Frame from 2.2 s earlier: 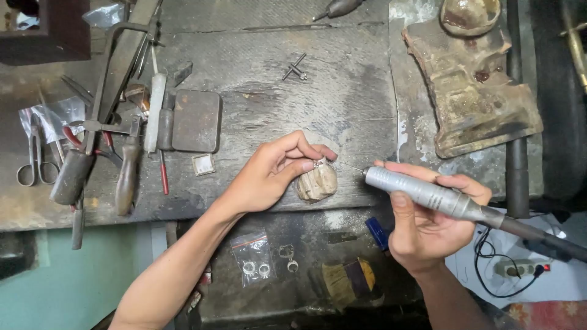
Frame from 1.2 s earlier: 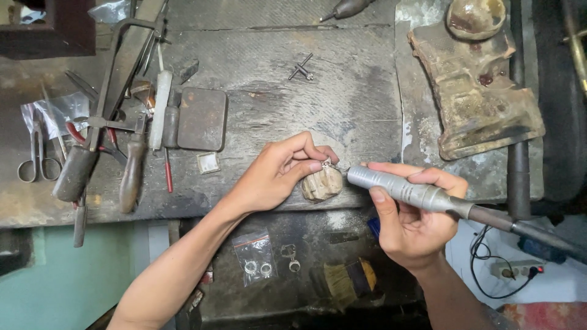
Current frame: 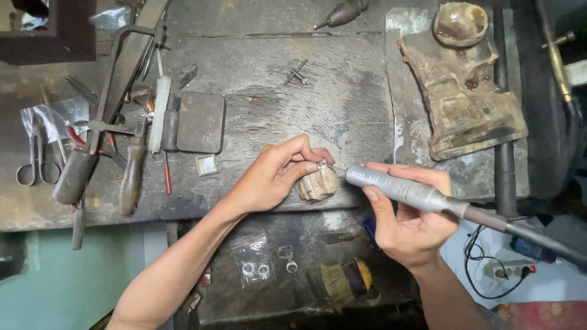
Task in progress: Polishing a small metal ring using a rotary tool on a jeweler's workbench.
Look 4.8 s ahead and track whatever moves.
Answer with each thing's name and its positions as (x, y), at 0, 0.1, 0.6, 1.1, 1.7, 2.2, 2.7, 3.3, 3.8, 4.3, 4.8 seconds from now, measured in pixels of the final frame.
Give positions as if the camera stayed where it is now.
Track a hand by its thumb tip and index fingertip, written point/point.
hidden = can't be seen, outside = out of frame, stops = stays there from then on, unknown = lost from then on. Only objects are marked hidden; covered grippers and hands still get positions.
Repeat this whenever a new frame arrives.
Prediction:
silver rotary tool handpiece: (402, 191) (407, 193) (395, 192) (391, 180) (422, 186) (415, 176) (406, 175) (402, 184) stops
small silver ring: (322, 165) (322, 164) (322, 163) (323, 164) (313, 147) (311, 150) (322, 161) stops
left hand: (316, 163)/(309, 168) (315, 163)/(311, 166) (316, 163)/(312, 165) (317, 162)/(310, 167) (308, 149)/(314, 141) (306, 147)/(312, 142) (318, 165)/(326, 146) (316, 164)/(324, 154) (316, 164)/(316, 164) stops
right hand: (368, 189)/(397, 176) (376, 190)/(405, 177) (362, 188)/(393, 177) (356, 182)/(381, 164) (400, 183)/(437, 180) (395, 174)/(425, 166) (388, 177)/(419, 159) (379, 185)/(410, 173) stops

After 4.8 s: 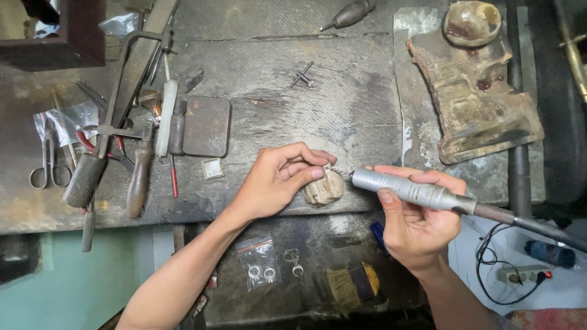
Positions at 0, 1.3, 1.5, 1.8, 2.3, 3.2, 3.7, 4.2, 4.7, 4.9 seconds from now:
left hand: (323, 172)/(323, 170) (323, 171)/(314, 176) (323, 170)/(313, 176) (323, 171)/(312, 176) (323, 170)/(310, 176) (323, 170)/(313, 175) (322, 171)/(312, 175) (319, 167)/(316, 170) stops
right hand: (385, 190)/(417, 180) (367, 184)/(401, 167) (367, 183)/(401, 167) (366, 183)/(400, 168) (364, 184)/(401, 172) (362, 184)/(400, 172) (361, 186)/(398, 175) (390, 188)/(430, 185) (390, 189)/(430, 181) (383, 186)/(423, 178)

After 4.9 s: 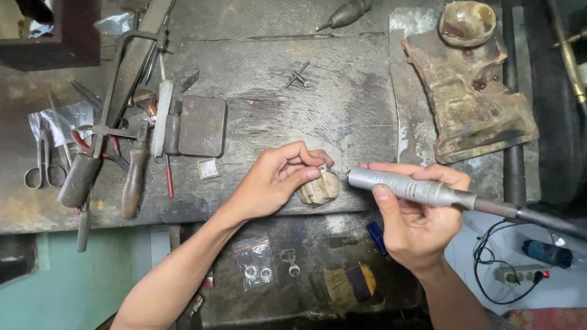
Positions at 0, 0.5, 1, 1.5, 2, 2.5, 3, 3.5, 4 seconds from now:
silver rotary tool handpiece: (405, 188) (397, 179) (400, 186) (396, 180) (395, 188) (401, 194) (400, 191) (396, 192) (394, 194)
right hand: (380, 188)/(420, 180) (369, 183)/(404, 165) (373, 187)/(414, 176) (361, 183)/(393, 165) (360, 188)/(392, 172) (371, 190)/(406, 179) (371, 189)/(405, 178) (358, 189)/(395, 178) (355, 190)/(389, 179)

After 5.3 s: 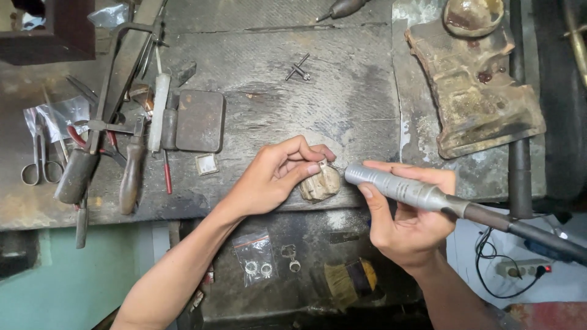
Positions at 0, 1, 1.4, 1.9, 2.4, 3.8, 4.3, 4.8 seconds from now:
silver rotary tool handpiece: (399, 188) (391, 179) (393, 182) (399, 189) (392, 185) (412, 192) (428, 176) (425, 171)
small silver ring: (323, 163) (323, 163) (322, 164) (322, 163) (324, 163) (321, 162) (320, 158) (310, 150)
left hand: (318, 166)/(314, 169) (319, 167)/(313, 171) (318, 166)/(307, 170) (317, 168)/(316, 167) (319, 169)/(313, 171) (316, 165)/(308, 168) (314, 160)/(322, 151) (302, 143)/(308, 147)
right hand: (364, 184)/(402, 174) (354, 181)/(388, 166) (357, 183)/(392, 168) (366, 185)/(401, 175) (356, 181)/(392, 172) (376, 183)/(412, 175) (406, 171)/(449, 164) (404, 168)/(445, 161)

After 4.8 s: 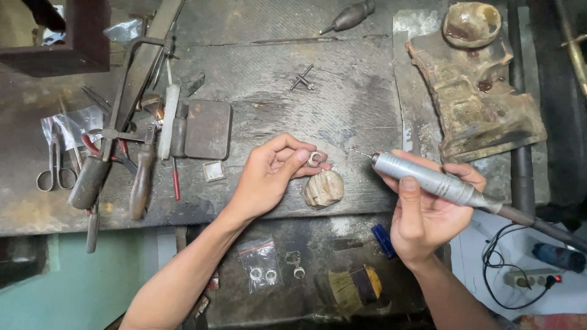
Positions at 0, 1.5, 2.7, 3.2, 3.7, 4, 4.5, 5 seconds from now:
silver rotary tool handpiece: (427, 180) (416, 179) (406, 193) (399, 200) (400, 193) (401, 194) (405, 197) (405, 197)
small silver ring: (315, 159) (322, 169) (325, 171) stops
left hand: (306, 152)/(312, 156) (319, 176)/(324, 160) (320, 177)/(325, 170) (323, 179)/(315, 182) (323, 179)/(314, 182) (324, 180)/(314, 184) (320, 176)/(320, 176) (321, 178)/(320, 177)
right hand: (407, 177)/(447, 169) (398, 181)/(438, 172) (383, 191)/(421, 185) (368, 193)/(407, 187) (366, 194)/(402, 181) (365, 193)/(402, 183) (377, 194)/(413, 185) (376, 195)/(415, 185)

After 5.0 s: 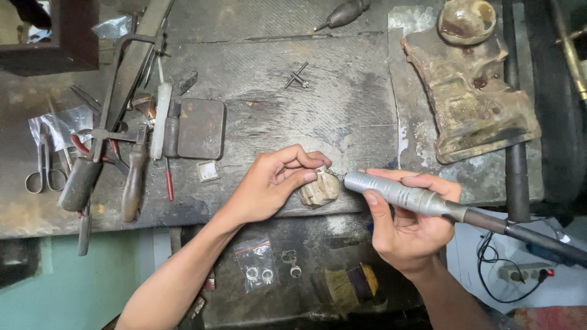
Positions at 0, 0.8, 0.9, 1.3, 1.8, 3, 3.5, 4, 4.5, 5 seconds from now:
silver rotary tool handpiece: (399, 194) (396, 194) (395, 194) (397, 188) (399, 190) (403, 187) (399, 188) (395, 192) (416, 195) (410, 190)
right hand: (370, 192)/(409, 182) (360, 189)/(398, 180) (360, 191)/(397, 180) (361, 189)/(398, 174) (362, 187)/(395, 175) (373, 183)/(412, 174) (365, 186)/(400, 173) (356, 188)/(388, 176) (388, 190)/(432, 185) (387, 188)/(427, 185)

